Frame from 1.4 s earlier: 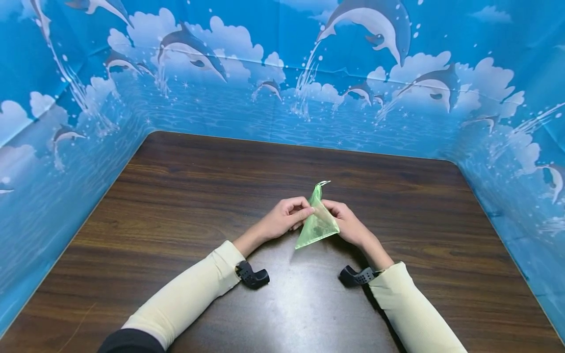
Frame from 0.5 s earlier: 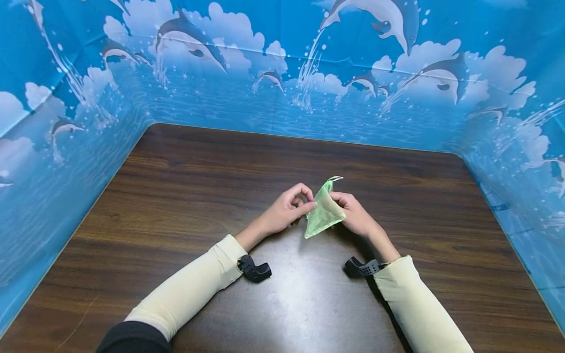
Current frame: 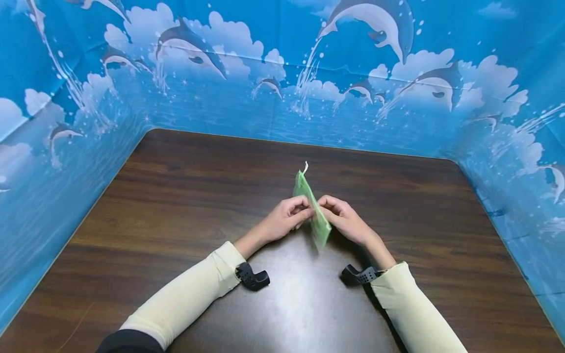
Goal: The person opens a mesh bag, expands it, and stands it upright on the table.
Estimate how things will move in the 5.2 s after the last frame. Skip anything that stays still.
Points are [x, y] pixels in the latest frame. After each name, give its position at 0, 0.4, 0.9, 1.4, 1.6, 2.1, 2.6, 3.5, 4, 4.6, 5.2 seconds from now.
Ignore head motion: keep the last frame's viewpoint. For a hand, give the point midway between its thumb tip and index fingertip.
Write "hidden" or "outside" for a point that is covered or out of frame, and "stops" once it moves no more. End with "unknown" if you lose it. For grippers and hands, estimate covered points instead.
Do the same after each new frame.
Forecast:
left hand: [306, 214] [307, 213] [305, 214] [298, 201] [301, 203] [305, 214] [311, 209] [299, 200] [304, 203] [308, 216] [297, 212]
right hand: [308, 212] [307, 218] [308, 217] [315, 214] [317, 208] [319, 209] [314, 211] [318, 213] [308, 206] [322, 212] [314, 210]

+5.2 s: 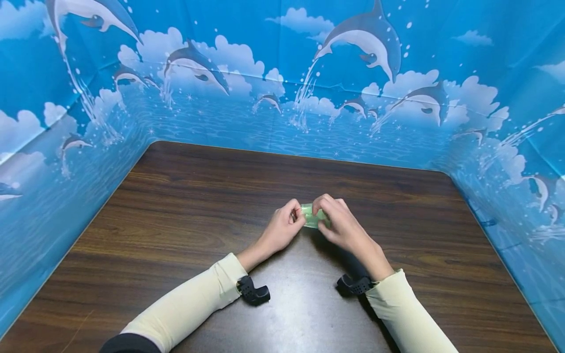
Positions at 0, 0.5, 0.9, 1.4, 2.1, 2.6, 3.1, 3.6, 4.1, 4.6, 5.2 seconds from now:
green mesh drawstring bag: [312, 216] [313, 212] [313, 211] [308, 211] [309, 203] [309, 205] [311, 199] [310, 205] [308, 210] [307, 217] [309, 212]
left hand: [295, 219] [298, 222] [292, 219] [291, 222] [289, 220] [288, 215] [289, 207] [300, 209] [301, 214] [295, 210] [301, 211]
right hand: [312, 217] [312, 212] [316, 212] [305, 218] [309, 205] [316, 202] [316, 200] [309, 204] [301, 208] [302, 211] [305, 208]

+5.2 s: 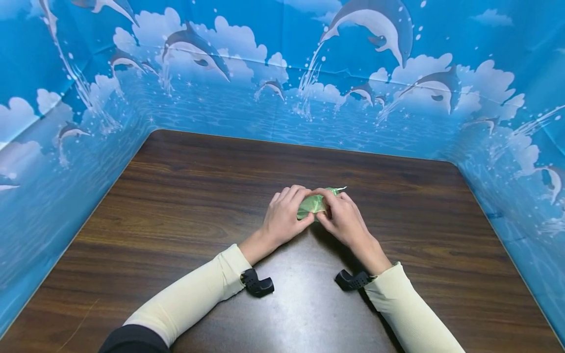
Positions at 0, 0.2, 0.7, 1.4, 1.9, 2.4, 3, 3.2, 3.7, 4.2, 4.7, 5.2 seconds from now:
green mesh drawstring bag: [313, 205] [314, 208] [313, 194] [314, 197] [316, 189] [317, 189] [311, 198] [312, 195] [313, 187] [312, 189] [311, 199] [310, 199]
left hand: [305, 203] [303, 203] [295, 197] [303, 204] [300, 202] [298, 201] [295, 199] [295, 198] [289, 189] [289, 192] [291, 202] [287, 202]
right hand: [309, 201] [310, 198] [317, 189] [315, 192] [321, 191] [325, 191] [311, 199] [313, 194] [325, 188] [325, 190] [319, 199] [318, 201]

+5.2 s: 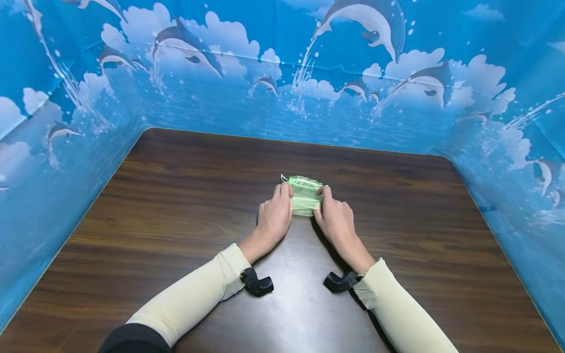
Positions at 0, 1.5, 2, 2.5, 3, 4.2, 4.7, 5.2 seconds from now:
green mesh drawstring bag: [305, 196] [310, 181] [308, 189] [308, 190] [309, 188] [316, 181] stops
left hand: [282, 199] [288, 188] [287, 202] [288, 203] [287, 203] [292, 190] [296, 191] [300, 195]
right hand: [314, 199] [322, 183] [311, 193] [313, 195] [319, 189] [324, 181] [320, 184] [322, 189]

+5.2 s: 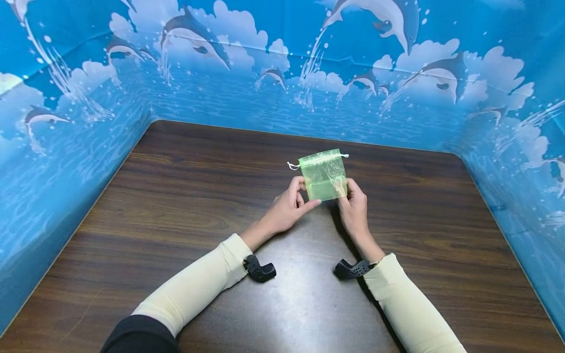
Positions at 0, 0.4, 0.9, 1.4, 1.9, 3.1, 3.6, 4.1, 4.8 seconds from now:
green mesh drawstring bag: [323, 176] [318, 180] [318, 182] [315, 178] [314, 179] [325, 179] [327, 184] [329, 188] [317, 184]
left hand: [306, 190] [301, 185] [301, 190] [292, 195] [301, 195] [301, 197] [306, 190] [302, 185] [295, 180]
right hand: [328, 184] [323, 193] [324, 196] [318, 194] [311, 199] [319, 194] unknown

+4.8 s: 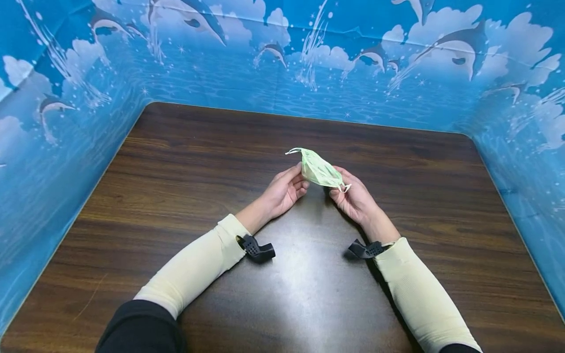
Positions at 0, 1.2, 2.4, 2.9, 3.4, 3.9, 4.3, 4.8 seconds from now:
green mesh drawstring bag: [320, 171] [324, 169] [324, 176] [316, 160] [319, 158] [330, 157] [322, 185] [318, 194]
right hand: [326, 170] [337, 164] [346, 162] [332, 163] [329, 163] [329, 166] [322, 171] [331, 170]

